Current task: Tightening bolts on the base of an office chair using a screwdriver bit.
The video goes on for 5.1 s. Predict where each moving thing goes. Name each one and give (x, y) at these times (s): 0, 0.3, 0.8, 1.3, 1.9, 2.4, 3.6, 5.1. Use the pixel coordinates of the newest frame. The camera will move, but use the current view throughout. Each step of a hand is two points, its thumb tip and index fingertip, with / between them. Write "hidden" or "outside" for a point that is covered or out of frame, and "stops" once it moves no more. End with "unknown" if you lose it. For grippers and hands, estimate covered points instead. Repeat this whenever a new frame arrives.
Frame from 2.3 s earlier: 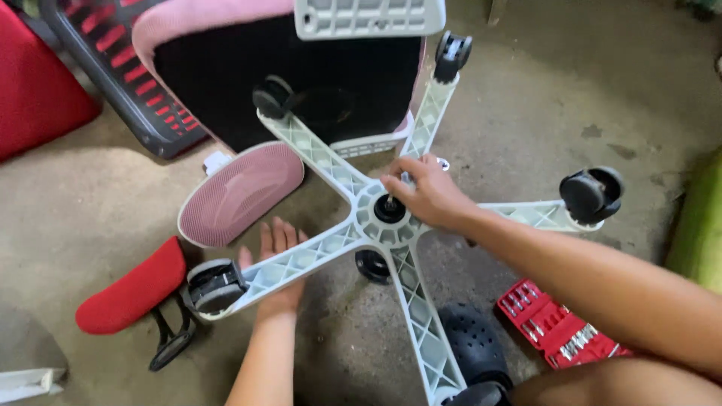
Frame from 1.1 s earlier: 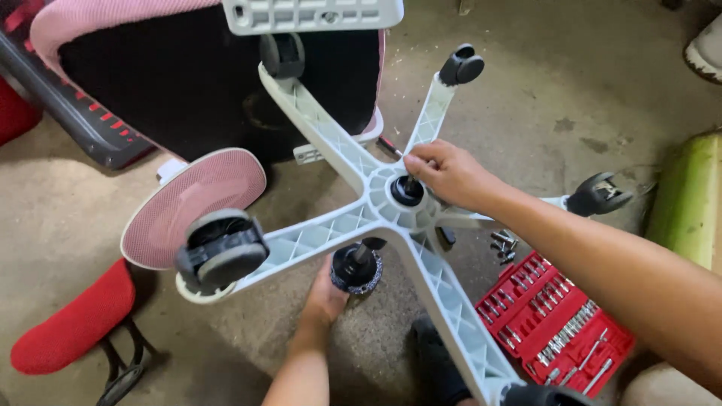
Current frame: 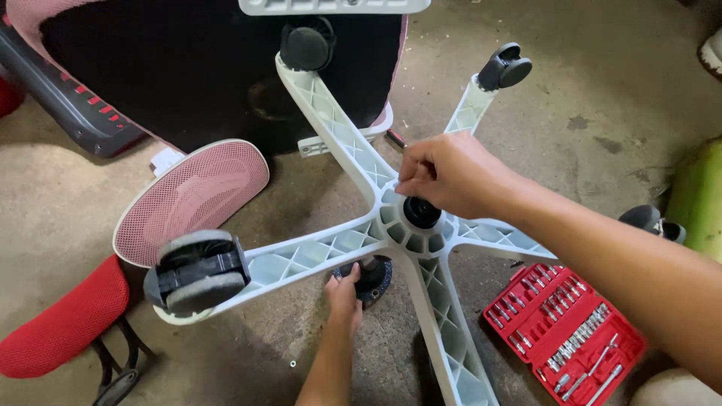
white five-legged office chair base with casters: (415, 217) (423, 220) (439, 212) (443, 208) (450, 201) (444, 204) (448, 206) (440, 213)
small metal screwdriver bit: hidden hidden (451, 179) (467, 187) (482, 203) (481, 202) (489, 203) (472, 202)
right hand: (404, 191)/(412, 185) (413, 194)/(416, 187) (431, 183)/(438, 171) (435, 194)/(435, 184) (467, 214)/(466, 205) (490, 210)/(470, 185) (452, 213)/(451, 206) (472, 195)/(493, 212)

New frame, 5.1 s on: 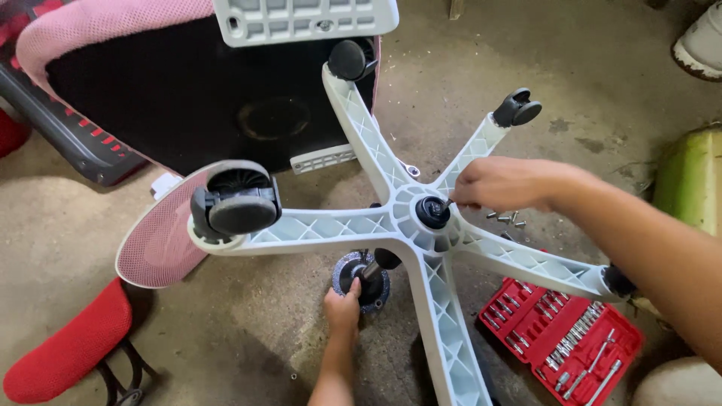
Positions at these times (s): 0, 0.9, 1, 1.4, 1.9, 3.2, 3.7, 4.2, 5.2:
white five-legged office chair base with casters: (426, 217) (420, 216) (430, 215) (438, 215) (440, 217) (434, 214) (441, 215) (417, 225) (377, 242)
small metal screwdriver bit: (450, 202) (455, 220) (455, 222) (457, 231) (447, 195) (465, 213) (472, 222) (455, 217) (438, 236)
left hand: (357, 279)/(349, 281) (354, 278)/(351, 280) (356, 277)/(352, 280) (356, 275)/(349, 282) (355, 276)/(350, 277) (352, 276)/(347, 277) (350, 274)/(347, 272) (348, 273)/(347, 272) (329, 284)/(307, 281)
right hand: (449, 196)/(470, 210) (409, 254)/(398, 202) (413, 263)/(403, 194) (436, 247)/(439, 228) (435, 210)/(432, 185) (449, 227)/(447, 222) (468, 214)/(463, 198) (440, 222)/(442, 212) (421, 242)/(428, 228)

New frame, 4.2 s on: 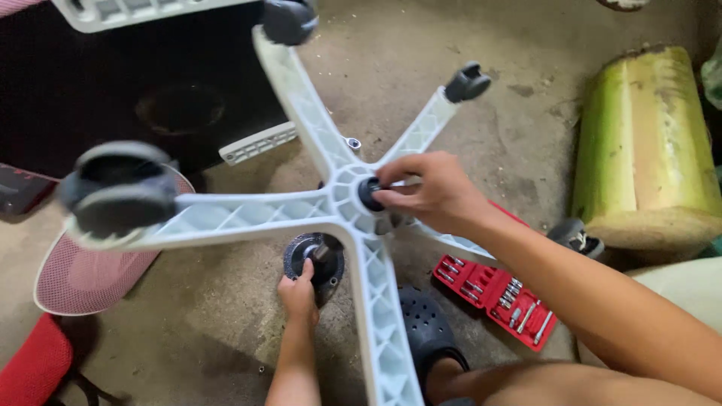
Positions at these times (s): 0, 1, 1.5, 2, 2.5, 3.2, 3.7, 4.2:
white five-legged office chair base with casters: (365, 200) (327, 224) (316, 238) (319, 261) (296, 256) (305, 241) (297, 241) (293, 247)
small metal screwdriver bit: (395, 187) (377, 210) (332, 229) (332, 241) hidden hidden hidden (416, 219)
left hand: (307, 259)/(307, 258) (290, 273)/(267, 274) outside (287, 250)/(300, 233) (293, 262)/(288, 246) (305, 235)/(279, 231) (283, 243)/(292, 229) (294, 250)/(279, 232)
right hand: (380, 195)/(381, 184) (360, 220)/(366, 205) (325, 238)/(323, 222) (330, 257)/(318, 239) (476, 227)/(476, 216) (460, 226)/(471, 221) (459, 229)/(464, 218) (431, 231)/(441, 214)

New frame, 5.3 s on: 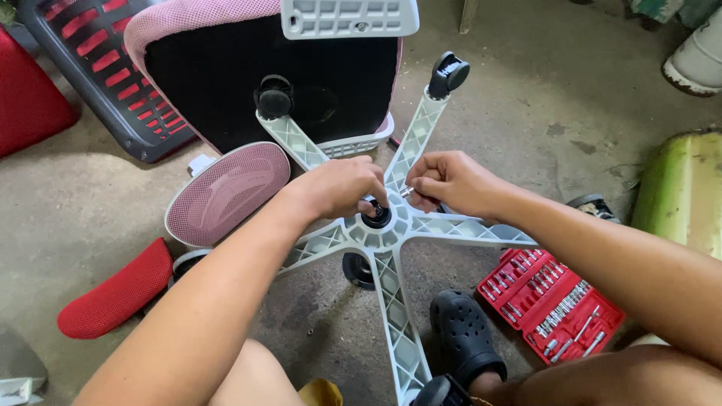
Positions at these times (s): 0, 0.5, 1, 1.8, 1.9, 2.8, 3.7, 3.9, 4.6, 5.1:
small metal screwdriver bit: (406, 193) (410, 196) (388, 183) (395, 202) (394, 202) (378, 212) (392, 187) (389, 181) (382, 190) (378, 195)
left hand: (370, 217)/(385, 209) (371, 217)/(367, 204) (376, 214)/(364, 196) (372, 222)/(386, 201) (373, 222)/(385, 202) (375, 223)/(379, 207) (375, 210)/(378, 199) (361, 199)/(365, 188) (356, 220)/(357, 205) (349, 212)/(351, 203)
right hand: (415, 183)/(411, 188) (404, 178)/(411, 198) (386, 182)/(394, 191) (397, 207)/(407, 203) (398, 206)/(407, 202) (383, 220)/(399, 218) (406, 189)/(406, 186) (402, 178)/(390, 171) (391, 194)/(381, 185) (379, 199)/(372, 190)

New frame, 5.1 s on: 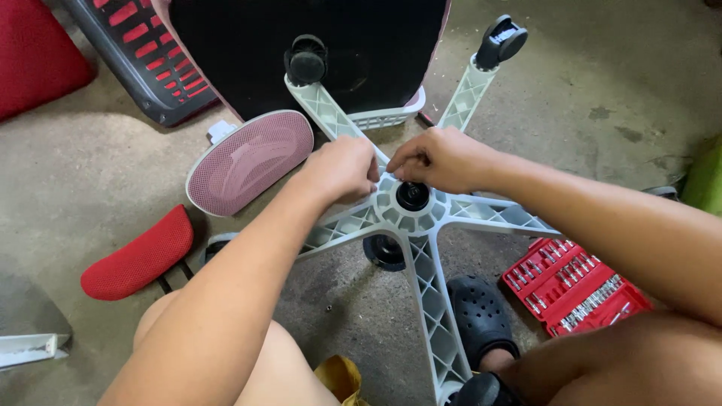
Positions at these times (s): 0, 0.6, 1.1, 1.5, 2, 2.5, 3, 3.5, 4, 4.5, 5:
white five-legged office chair base with casters: (412, 201) (407, 206) (407, 202) (409, 203) (403, 203) (400, 205) (392, 199) (391, 199) (396, 196) stops
small metal screwdriver bit: (402, 176) (396, 186) (401, 199) (406, 210) (425, 181) (405, 182) (387, 183) (379, 194) (385, 189) (391, 183) (398, 178)
left hand: (369, 193)/(372, 184) (391, 198)/(394, 180) (388, 215)/(382, 210) (406, 235)/(389, 212) (441, 191)/(428, 170) (408, 165)/(408, 158) (402, 176)/(386, 170) (372, 210)/(372, 195) (418, 221)/(398, 198) (421, 159)/(419, 149) (413, 166)/(395, 164)
right hand: (403, 181)/(395, 171) (428, 240)/(417, 178) (427, 254)/(420, 173) (428, 256)/(420, 174) (426, 249)/(442, 156) (425, 245)/(445, 155) (417, 236)/(439, 161) (416, 235)/(436, 161) (420, 233)/(439, 161) stops

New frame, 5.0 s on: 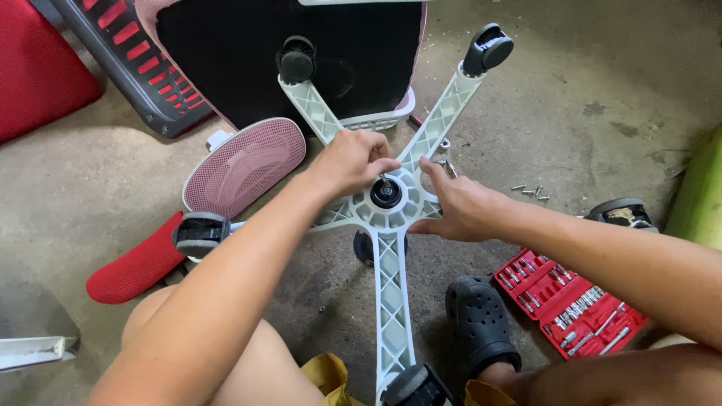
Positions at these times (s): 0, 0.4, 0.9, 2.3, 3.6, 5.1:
small metal screwdriver bit: (382, 178) (364, 184) (368, 194) (382, 209) hidden (370, 204)
left hand: (397, 167)/(380, 165) (359, 195)/(359, 181) (357, 199)/(344, 192) (378, 216)/(374, 210) (398, 170)/(400, 163) (363, 214)/(356, 206)
right hand: (409, 234)/(428, 160) (406, 233)/(427, 159) (410, 234)/(425, 160) (410, 237)/(425, 163) (413, 238)/(421, 174) (410, 238)/(421, 174)

